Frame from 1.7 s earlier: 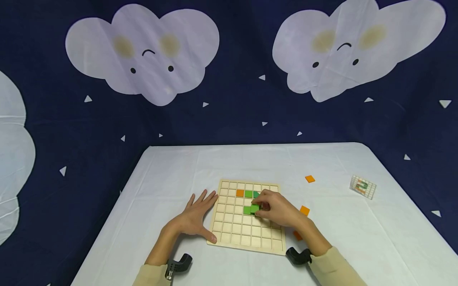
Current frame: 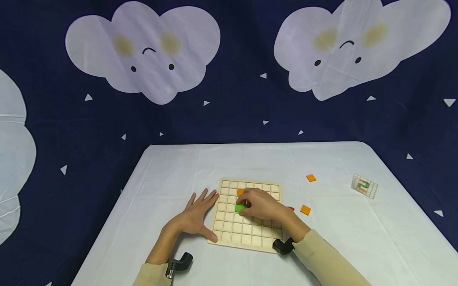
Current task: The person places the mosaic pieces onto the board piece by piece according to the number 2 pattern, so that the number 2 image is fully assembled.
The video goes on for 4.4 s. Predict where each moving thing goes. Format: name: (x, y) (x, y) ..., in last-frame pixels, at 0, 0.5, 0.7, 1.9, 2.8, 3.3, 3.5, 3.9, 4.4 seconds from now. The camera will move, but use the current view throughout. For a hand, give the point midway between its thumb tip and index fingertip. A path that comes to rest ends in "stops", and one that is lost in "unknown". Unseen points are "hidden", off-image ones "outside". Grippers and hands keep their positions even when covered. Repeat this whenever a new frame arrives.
light green square tile: (240, 207) (240, 208) (240, 207) (238, 214) stops
right hand: (238, 211) (238, 211) (239, 210) (237, 217) (238, 219) (246, 213) (250, 212) (259, 208) (272, 201)

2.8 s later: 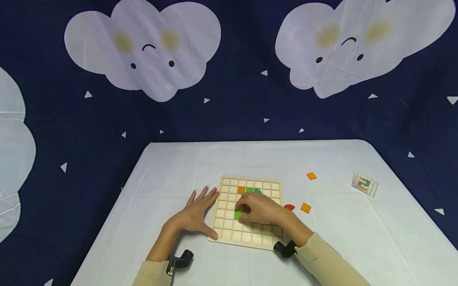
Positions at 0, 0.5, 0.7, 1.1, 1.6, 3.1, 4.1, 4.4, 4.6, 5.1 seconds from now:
red quarter-circle tile: (289, 207) hidden hidden hidden hidden (289, 207) (275, 201) (268, 201) (266, 201) (256, 202)
right hand: (238, 217) (247, 211) (250, 210) (259, 206) (273, 199) (290, 210) (274, 203) (269, 203) (267, 203) (256, 203)

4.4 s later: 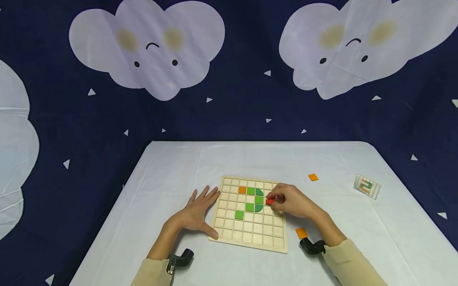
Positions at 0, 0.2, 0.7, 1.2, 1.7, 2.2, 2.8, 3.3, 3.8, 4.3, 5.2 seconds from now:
red quarter-circle tile: (270, 202) (267, 202) (258, 202) (249, 204) (241, 205) stops
right hand: (271, 204) (268, 203) (257, 204) (248, 206) (240, 208) (239, 209) (240, 207) (254, 203) (276, 203) (291, 207) (308, 212)

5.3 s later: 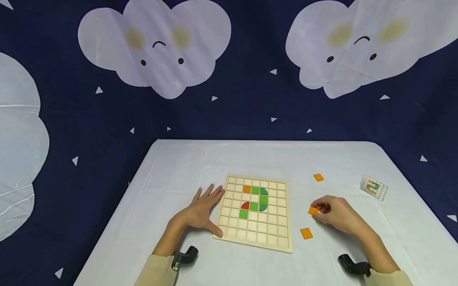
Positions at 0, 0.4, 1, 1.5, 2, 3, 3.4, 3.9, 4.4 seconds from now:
orange square tile: (313, 211) (310, 208) (286, 205) (264, 211) (247, 219) (243, 223) stops
right hand: (313, 212) (309, 209) (285, 207) (262, 213) (246, 221) (250, 222) (274, 219) (296, 223) (303, 232)

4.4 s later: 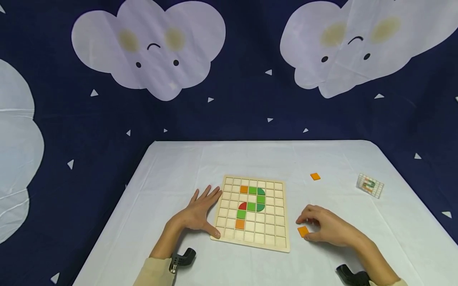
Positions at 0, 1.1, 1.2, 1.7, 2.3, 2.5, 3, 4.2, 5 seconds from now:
orange square tile: (303, 232) (289, 220) (286, 219) (267, 218) (252, 223) (250, 225) stops
right hand: (300, 232) (288, 222) (285, 222) (265, 221) (249, 226) (248, 227) (256, 218) (312, 177) (317, 177)

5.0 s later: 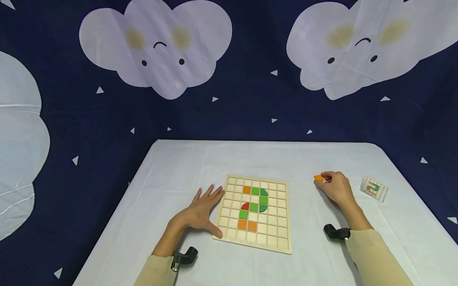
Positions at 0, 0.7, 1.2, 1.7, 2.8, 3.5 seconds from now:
orange square tile: (319, 178) (317, 179) (315, 182) (309, 185) (267, 219) (262, 227)
right hand: (320, 179) (319, 179) (314, 181) (307, 185) (265, 221) (260, 229)

